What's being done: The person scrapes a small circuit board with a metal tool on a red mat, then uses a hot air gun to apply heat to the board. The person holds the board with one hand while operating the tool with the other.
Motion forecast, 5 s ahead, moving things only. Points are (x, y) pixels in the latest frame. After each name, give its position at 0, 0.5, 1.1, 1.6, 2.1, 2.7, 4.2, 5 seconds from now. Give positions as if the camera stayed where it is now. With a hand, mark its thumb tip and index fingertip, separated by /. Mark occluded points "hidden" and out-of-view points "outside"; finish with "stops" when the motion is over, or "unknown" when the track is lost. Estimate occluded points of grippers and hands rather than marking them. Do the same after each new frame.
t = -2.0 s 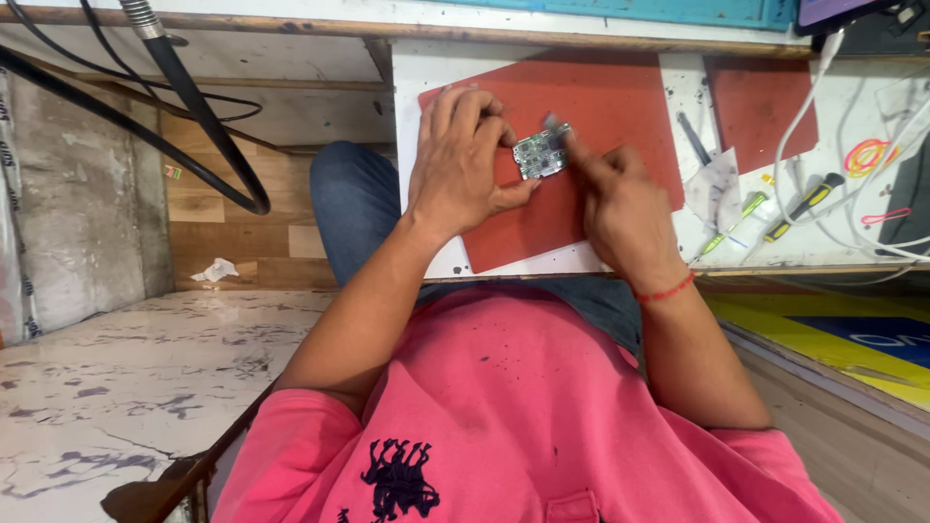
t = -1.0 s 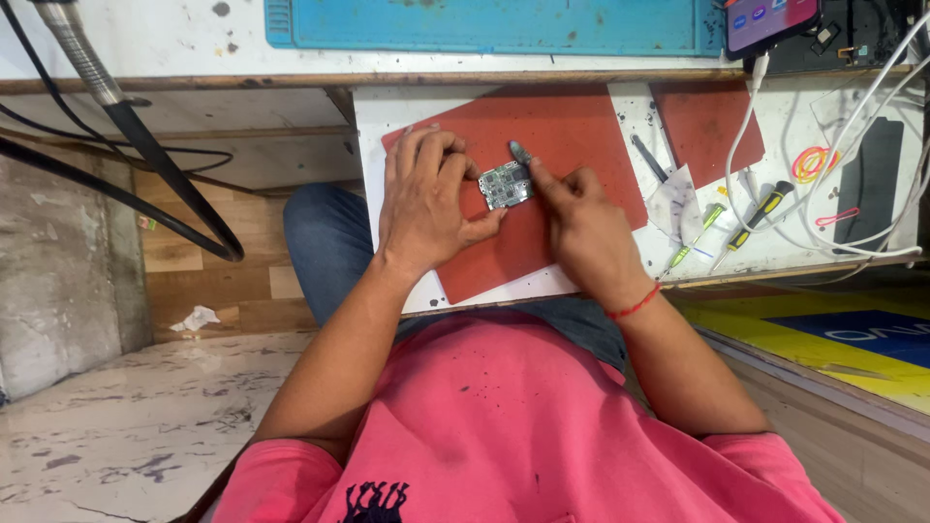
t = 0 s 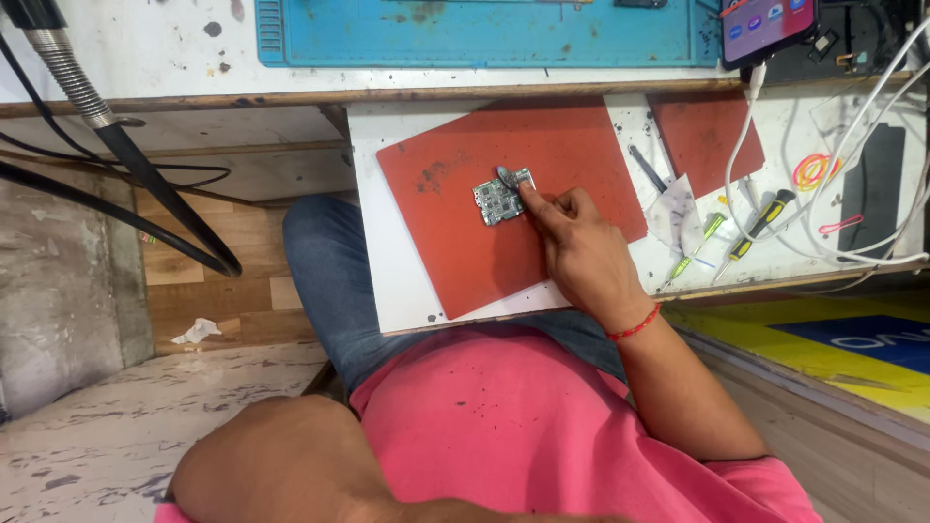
small grey scrubbing brush: (510, 180) (506, 192) (500, 195) (495, 200) (491, 203) (522, 165) (533, 184) (522, 172)
left hand: (593, 417)/(564, 324) (529, 213)/(494, 148) (493, 223)/(466, 184) (486, 223)/(464, 186) (486, 221)/(464, 188) (491, 223)/(466, 182) (494, 219)/(470, 188) (498, 222)/(475, 192)
right hand: (546, 220)/(521, 185) (549, 235)/(519, 199) (546, 240)/(510, 199) (536, 239)/(503, 204) (531, 237)/(498, 198) (554, 222)/(532, 181) (568, 241)/(547, 190) (549, 232)/(535, 192)

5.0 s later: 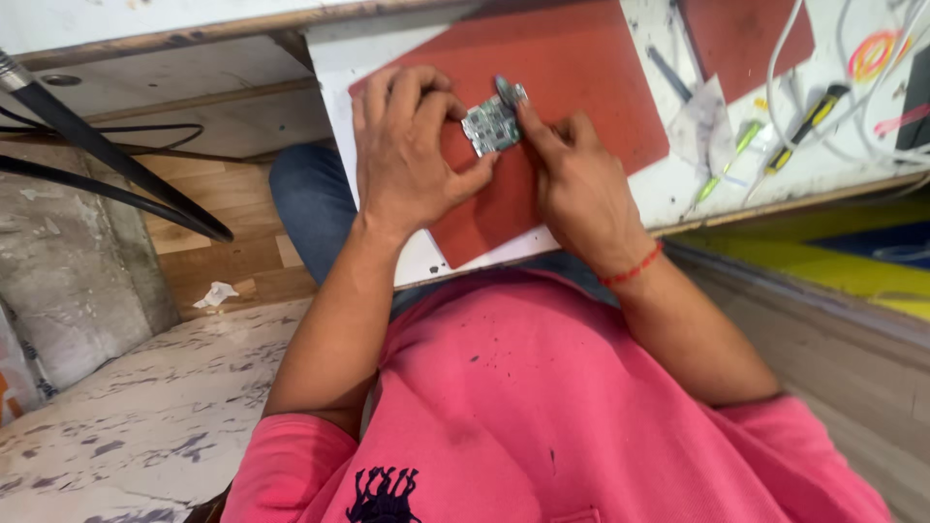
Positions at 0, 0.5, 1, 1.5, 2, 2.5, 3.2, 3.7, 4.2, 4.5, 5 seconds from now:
small grey scrubbing brush: (509, 94) (521, 95) (500, 122) (484, 145) (486, 132) (479, 141) (493, 117) (476, 136) (482, 132) (497, 105) (502, 92)
right hand: (545, 164)/(526, 117) (554, 156)/(533, 107) (554, 184)/(513, 137) (533, 181)/(493, 136) (540, 190)/(499, 148) (528, 184)/(490, 143) (552, 164)/(504, 121) (536, 172)/(486, 132) (541, 173)/(494, 136) (552, 163)/(515, 118) (557, 159)/(523, 113)

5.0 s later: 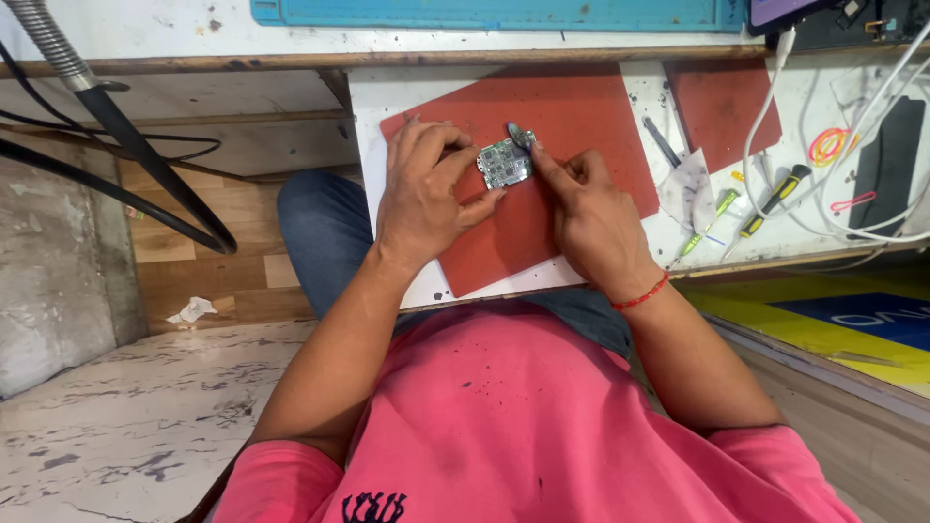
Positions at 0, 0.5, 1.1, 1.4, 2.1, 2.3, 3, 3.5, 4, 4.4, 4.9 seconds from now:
small grey scrubbing brush: (520, 138) (502, 168) (499, 178) (500, 177) (499, 180) (502, 177) (512, 169) (524, 156) (514, 155) (507, 173) (490, 177)
right hand: (565, 204)/(538, 160) (534, 226)/(508, 175) (547, 221)/(508, 183) (549, 216)/(512, 178) (548, 218)/(508, 178) (552, 222)/(513, 180) (558, 214)/(524, 175) (557, 210)/(533, 159) (553, 217)/(528, 175) (555, 214)/(520, 173) (532, 215)/(506, 179)

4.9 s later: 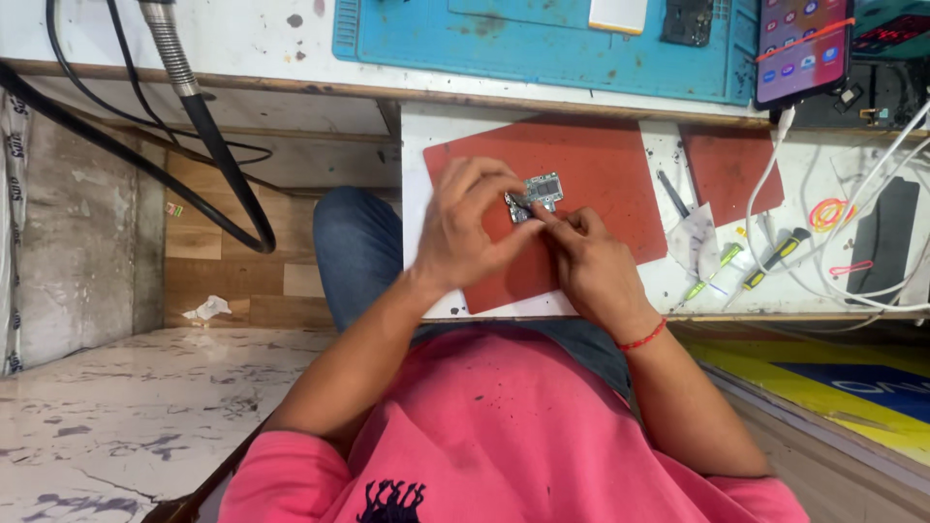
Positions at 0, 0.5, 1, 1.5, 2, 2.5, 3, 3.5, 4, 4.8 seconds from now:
small green circuit board: (535, 195) (543, 187) (543, 187) (553, 192) stops
small grey scrubbing brush: (523, 202) (534, 198) (544, 166) (567, 169) (557, 187) (541, 198) (542, 213) (548, 201) (562, 192) (574, 171)
left hand: (543, 222)/(526, 181) outside/(829, 497) outside (534, 225)/(522, 180) stops
right hand: (557, 241)/(538, 206) (555, 243)/(548, 214) (564, 226)/(556, 196) (590, 231)/(567, 191) (590, 236)/(564, 188) (581, 240)/(555, 195) (592, 250)/(565, 210) (591, 237)/(566, 195) (593, 230)/(570, 187) (598, 240)/(574, 198)

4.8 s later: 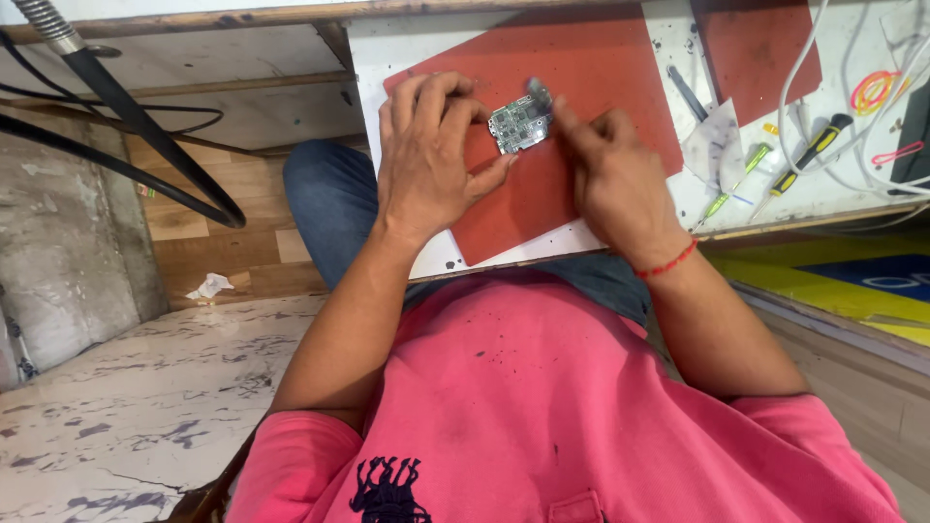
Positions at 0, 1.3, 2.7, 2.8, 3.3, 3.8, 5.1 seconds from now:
small grey scrubbing brush: (542, 97) (511, 134) (504, 144) (532, 115) (528, 98) (531, 92) (502, 134)
right hand: (581, 175)/(547, 130) (575, 176)/(533, 129) (561, 189)/(523, 139) (562, 184)/(534, 135) (562, 175)/(531, 126) (571, 168)/(536, 121) (556, 169)/(518, 128)

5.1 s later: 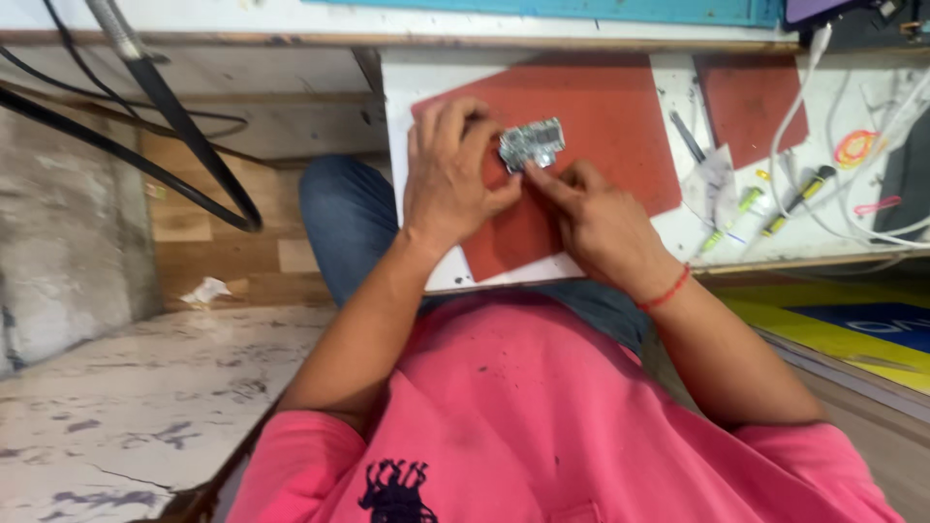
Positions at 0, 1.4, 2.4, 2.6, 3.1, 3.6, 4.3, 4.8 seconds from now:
small green circuit board: (532, 144) (532, 154) (542, 161) (536, 157) (529, 148) stops
small grey scrubbing brush: (520, 157) (531, 164) (532, 171) (548, 140) (534, 150) (524, 150) (544, 127) (546, 124)
left hand: (513, 174)/(496, 131) (519, 192)/(496, 147) (526, 196)/(507, 160) (523, 190)/(503, 153) (513, 185)/(495, 147) (510, 185)/(491, 132) (514, 189)/(494, 135) (514, 183)/(498, 145)
right hand: (570, 192)/(535, 152) (567, 203)/(544, 164) (582, 209)/(547, 166) (584, 204)/(555, 158) (574, 203)/(543, 159) (560, 194)/(534, 150) (576, 199)/(545, 152) (585, 202)/(551, 154)

